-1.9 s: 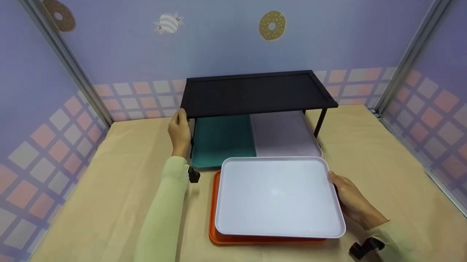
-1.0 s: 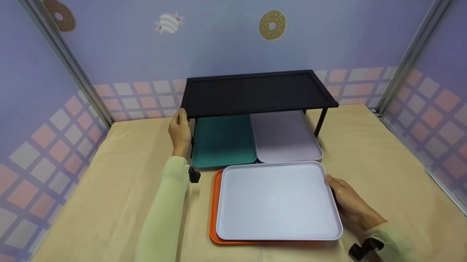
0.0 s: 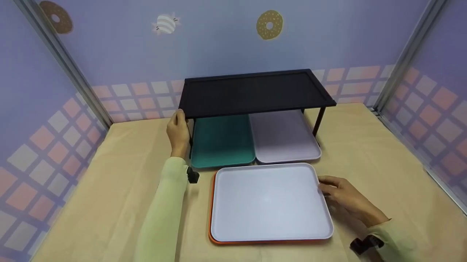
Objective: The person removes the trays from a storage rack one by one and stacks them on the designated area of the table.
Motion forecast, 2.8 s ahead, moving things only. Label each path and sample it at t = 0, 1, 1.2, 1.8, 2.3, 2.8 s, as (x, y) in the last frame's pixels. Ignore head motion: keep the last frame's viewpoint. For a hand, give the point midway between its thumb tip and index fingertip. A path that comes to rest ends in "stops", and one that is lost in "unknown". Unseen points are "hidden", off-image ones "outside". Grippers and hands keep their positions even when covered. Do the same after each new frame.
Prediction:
lavender tray: (282, 134) (282, 134) (282, 134) (283, 133) (283, 130) (283, 124)
right hand: (312, 178) (316, 165) (312, 158) (307, 153) (309, 148) (304, 137)

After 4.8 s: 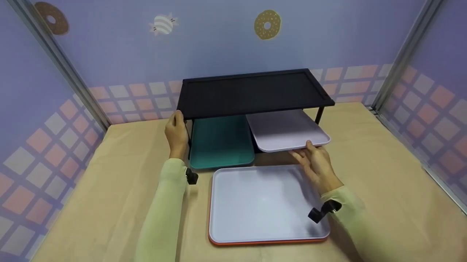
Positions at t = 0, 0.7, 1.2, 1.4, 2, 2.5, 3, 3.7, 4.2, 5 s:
lavender tray: (285, 128) (286, 133) (285, 135) (284, 136) (285, 139) (285, 142) (285, 146) (285, 153) (284, 160) (280, 173)
right hand: (306, 135) (310, 139) (309, 141) (310, 142) (314, 144) (318, 146) (324, 150) (328, 153) (330, 156) (327, 162)

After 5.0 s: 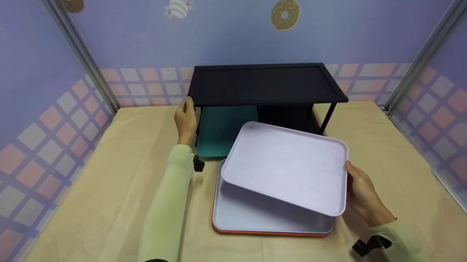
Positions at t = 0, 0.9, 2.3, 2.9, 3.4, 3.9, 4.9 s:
lavender tray: (287, 167) (283, 179) (277, 192) (276, 193) (274, 192) stops
right hand: (335, 159) (331, 166) (325, 172) (323, 174) (320, 178) (319, 180) (299, 152)

